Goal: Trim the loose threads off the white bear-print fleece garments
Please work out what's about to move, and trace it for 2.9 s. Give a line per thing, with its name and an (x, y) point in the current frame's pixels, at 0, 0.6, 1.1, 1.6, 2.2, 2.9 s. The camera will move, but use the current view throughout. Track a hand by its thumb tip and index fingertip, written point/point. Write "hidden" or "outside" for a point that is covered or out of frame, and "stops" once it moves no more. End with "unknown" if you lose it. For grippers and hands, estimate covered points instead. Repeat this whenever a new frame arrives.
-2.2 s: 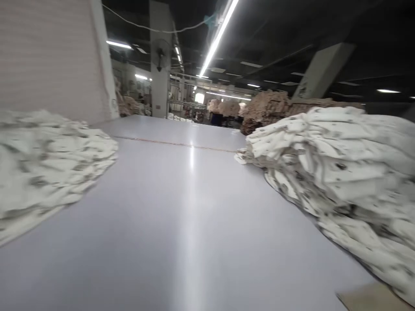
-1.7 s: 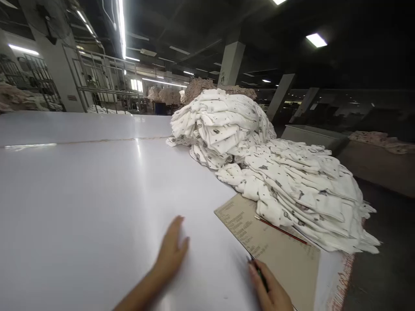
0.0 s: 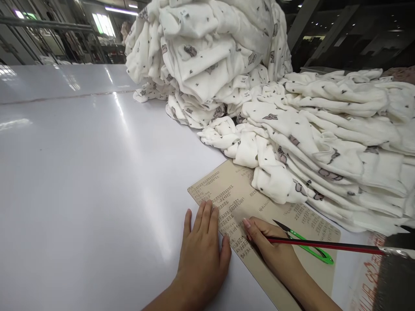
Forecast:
red and black pencil: (321, 244) (316, 244) (315, 244) (317, 245) (319, 245) (275, 196)
right hand: (244, 220)/(258, 242) (243, 220)/(260, 242) (242, 221)/(260, 242) (243, 220)/(261, 241) (242, 220)/(260, 241) (262, 210)/(262, 222)

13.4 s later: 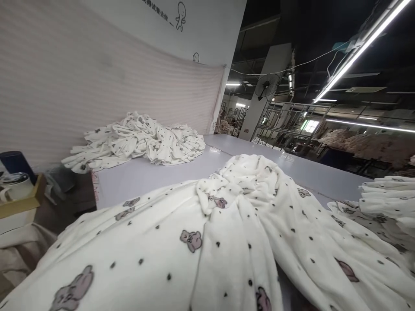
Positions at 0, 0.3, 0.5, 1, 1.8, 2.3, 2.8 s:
bundle of white bear-print fleece garments: (224, 238) (219, 244) (214, 243) (226, 237) (234, 266) (200, 243) (227, 263)

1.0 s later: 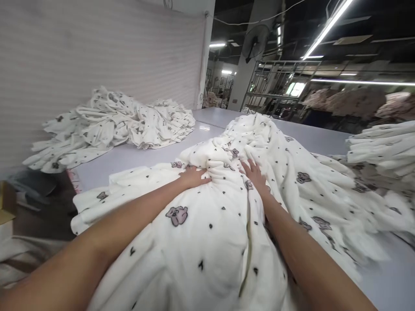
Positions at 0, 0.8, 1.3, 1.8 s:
bundle of white bear-print fleece garments: (227, 207) (238, 232) (205, 221) (233, 232)
left hand: (209, 180)/(204, 169) (206, 201)/(204, 190) unknown

